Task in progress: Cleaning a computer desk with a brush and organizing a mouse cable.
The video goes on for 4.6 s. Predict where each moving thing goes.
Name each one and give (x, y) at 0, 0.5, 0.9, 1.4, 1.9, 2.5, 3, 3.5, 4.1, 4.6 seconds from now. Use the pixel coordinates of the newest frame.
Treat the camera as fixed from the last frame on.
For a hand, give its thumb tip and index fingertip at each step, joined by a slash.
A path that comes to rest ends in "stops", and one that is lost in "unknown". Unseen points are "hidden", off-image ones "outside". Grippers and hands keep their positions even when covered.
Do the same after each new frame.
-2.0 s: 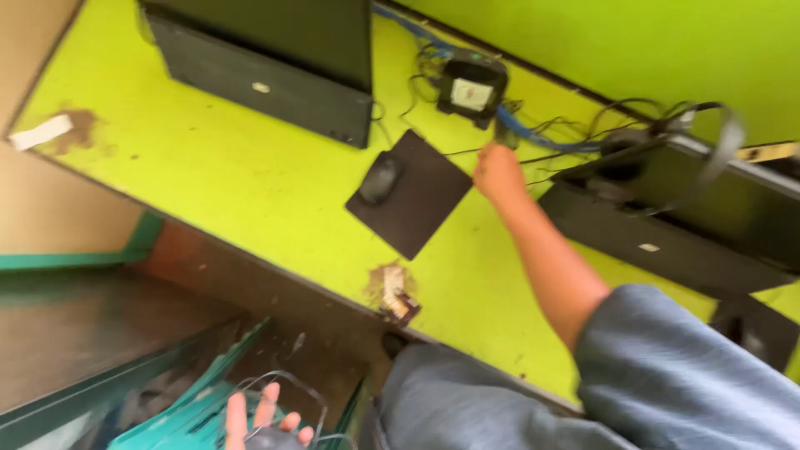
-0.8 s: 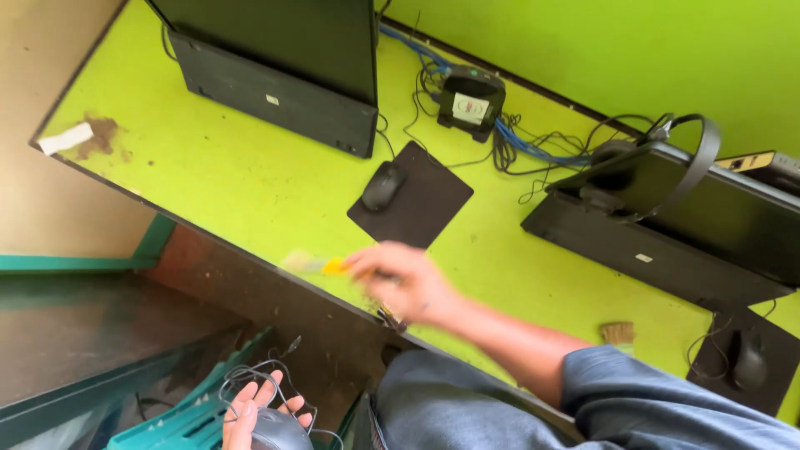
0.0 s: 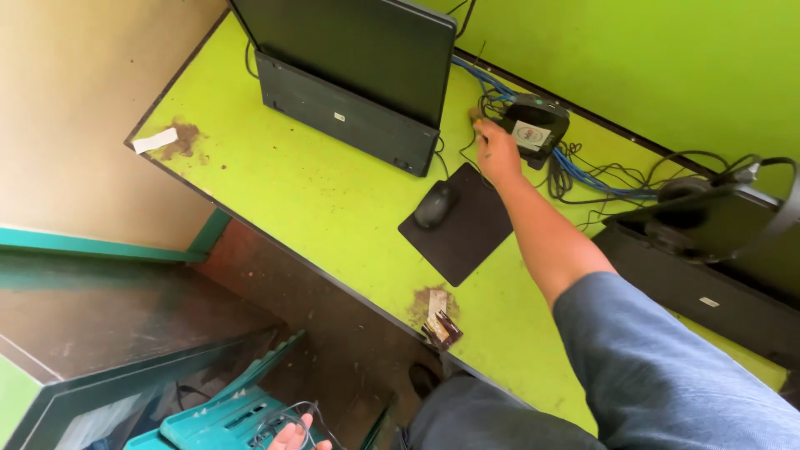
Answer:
narrow yellow-handled brush: (479, 124) (478, 148) (469, 153) (500, 157) (507, 140) (480, 157) (505, 122) (486, 122) (493, 142) (462, 126)
gray mouse with loose cable: (311, 431) (310, 440) (309, 446) (318, 444) (323, 445) hidden hidden hidden (327, 448) (325, 448)
left hand: (317, 426)/(339, 424) (329, 428)/(352, 421) (303, 425)/(327, 416) (296, 438)/(314, 405) (302, 433)/(320, 400) (306, 410)/(330, 402) (315, 407)/(330, 406) (326, 416)/(344, 419) (304, 437)/(313, 405) (304, 434)/(310, 402)
right hand: (473, 136)/(471, 126) (483, 157)/(479, 149) (476, 156)/(474, 152) (505, 153)/(500, 148) (517, 144)/(510, 140) (492, 160)/(478, 149) (499, 144)/(493, 129) (480, 151)/(469, 137) (511, 149)/(493, 145) (480, 140)/(467, 135)

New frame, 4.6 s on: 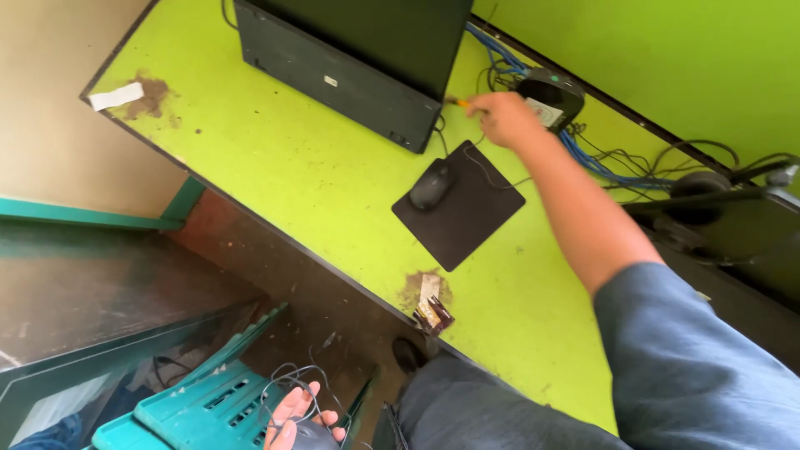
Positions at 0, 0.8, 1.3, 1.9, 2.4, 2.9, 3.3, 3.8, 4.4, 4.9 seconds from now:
narrow yellow-handled brush: (465, 104) (469, 124) (295, 366) (216, 447) (226, 437) (229, 440) (228, 434) (233, 417) (248, 369) (365, 252)
gray mouse with loose cable: (312, 437) outside (320, 434) outside (290, 448) outside (289, 448) (292, 432) (301, 384) (302, 413)
black mouse pad: (459, 205) (459, 205) (459, 205) (455, 225) (456, 217) (458, 223) (445, 211) (495, 220) (489, 235) (489, 235)
black wired mouse: (431, 185) (431, 185) (431, 185) (431, 185) (431, 185) (431, 185) (424, 194) (469, 199) (460, 215) (460, 215)
left hand: (290, 424)/(296, 390) (282, 426)/(291, 395) (288, 402)/(309, 371) (230, 433)/(246, 425) (240, 428)/(255, 413) (242, 429)/(256, 414) (241, 425)/(255, 405) (245, 409)/(259, 387) (261, 362)/(274, 326) (268, 378)/(288, 340)
right hand: (483, 120)/(469, 113) (491, 139)/(467, 131) (339, 381)/(315, 362) (434, 253)/(438, 243) (435, 261)/(439, 258) (485, 243)/(494, 245) (467, 225)/(484, 227) (524, 237)/(538, 234) (321, 418)/(316, 392) (401, 272)/(390, 254)

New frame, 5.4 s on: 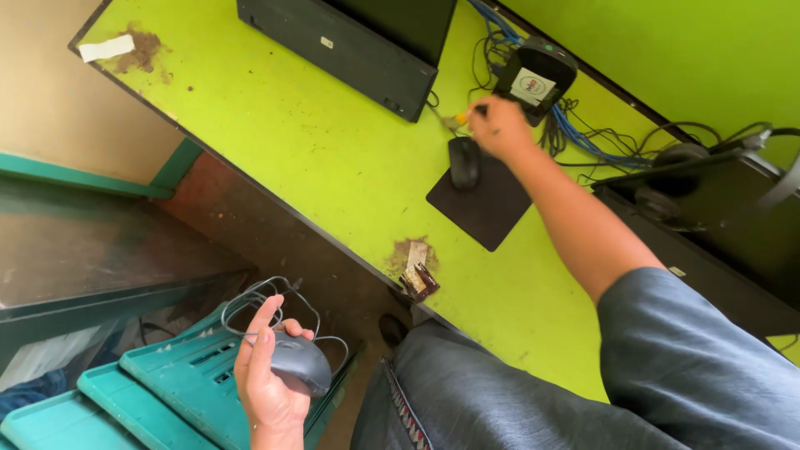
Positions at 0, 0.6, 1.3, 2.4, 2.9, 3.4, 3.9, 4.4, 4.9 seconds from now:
narrow yellow-handled brush: (464, 117) (491, 132) (482, 135) (457, 154) (444, 131) (403, 193) (422, 184) (495, 119) (532, 112)
left hand: (264, 329)/(277, 300) (268, 331)/(279, 303) (273, 332)/(281, 303) (275, 332)/(281, 302) (272, 333)/(280, 304) (270, 337)/(278, 308) (254, 349)/(266, 319) stops
right hand: (466, 116)/(468, 115) (500, 138)/(504, 121) (493, 139)/(494, 130) (457, 169)/(456, 157) (441, 153)/(437, 138) (415, 200)/(404, 188) (438, 197)/(425, 186) (514, 128)/(508, 120) (535, 122)/(531, 112)

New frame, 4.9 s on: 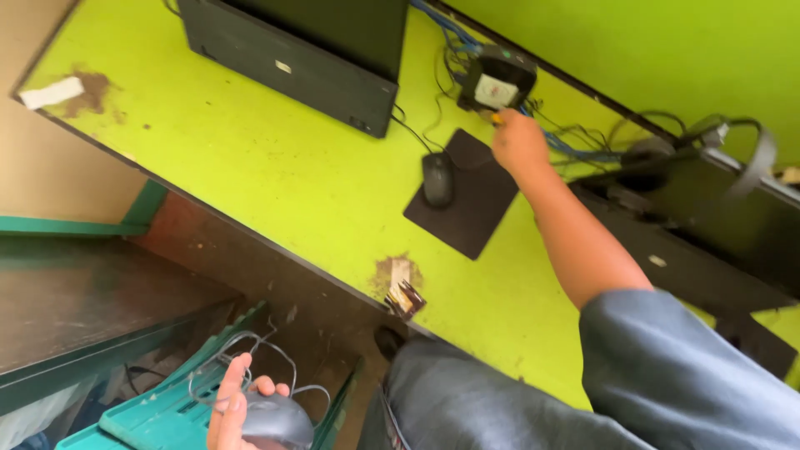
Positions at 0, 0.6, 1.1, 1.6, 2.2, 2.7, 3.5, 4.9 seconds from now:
narrow yellow-handled brush: (498, 119) (471, 106) (465, 102) (453, 88) (473, 126) (460, 100) (430, 103) (486, 168)
right hand: (501, 128)/(497, 119) (473, 120)/(469, 105) (472, 106)/(470, 93) (459, 101)/(457, 86) (482, 129)/(473, 120) (470, 108)/(464, 98) (445, 118)/(440, 109) (478, 176)/(480, 174)

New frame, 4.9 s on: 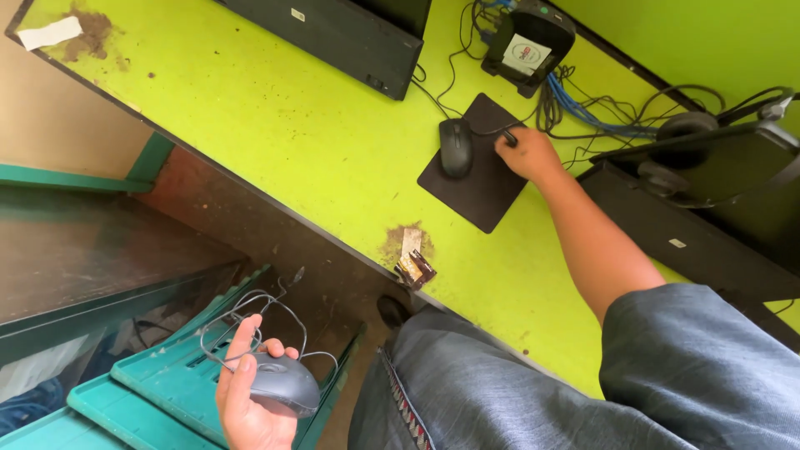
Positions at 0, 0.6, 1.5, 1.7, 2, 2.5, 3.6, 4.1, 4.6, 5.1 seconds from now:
narrow yellow-handled brush: (510, 138) (478, 137) (527, 110) (543, 126) (527, 117) (500, 122) (633, 315) (793, 405) (728, 385) (720, 368)
gray mouse with loose cable: (282, 384) (280, 393) (281, 401) (282, 394) (284, 396) (273, 397) (293, 346) (436, 444) outside outside
black mouse pad: (482, 164) (485, 167) (588, 175) stops
left hand: (245, 361)/(252, 322) (242, 372)/(249, 333) (239, 376)/(249, 341) (246, 369)/(253, 336) (246, 372)/(254, 334) (229, 377)/(235, 335) (259, 270)/(291, 261) (399, 364)/(431, 400) outside outside
right hand: (501, 145)/(503, 144) (442, 173)/(444, 171) (484, 108)/(487, 107) (492, 112)/(499, 107) (480, 98)/(493, 92) (497, 97)/(498, 96) (626, 329)/(629, 315) outside (728, 375)/(715, 379) (730, 371)/(730, 361)

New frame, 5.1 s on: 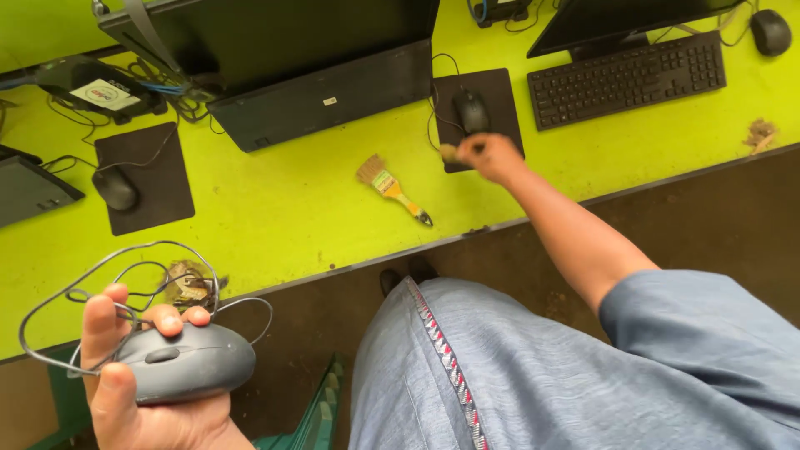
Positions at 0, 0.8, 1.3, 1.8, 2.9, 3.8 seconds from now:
narrow yellow-handled brush: (462, 151) (562, 196) (574, 171) (620, 177) (705, 167) hidden
gray mouse with loose cable: (182, 363) (185, 309) (271, 276) (324, 255) (627, 237) (696, 140)
left hand: (120, 382)/(109, 322) (113, 310)/(120, 253) unknown
right hand: (463, 147)/(467, 138) (533, 154)/(540, 170) (558, 139)/(562, 155) (624, 149)/(613, 167) (715, 135)/(690, 150) (682, 188)/(672, 103)

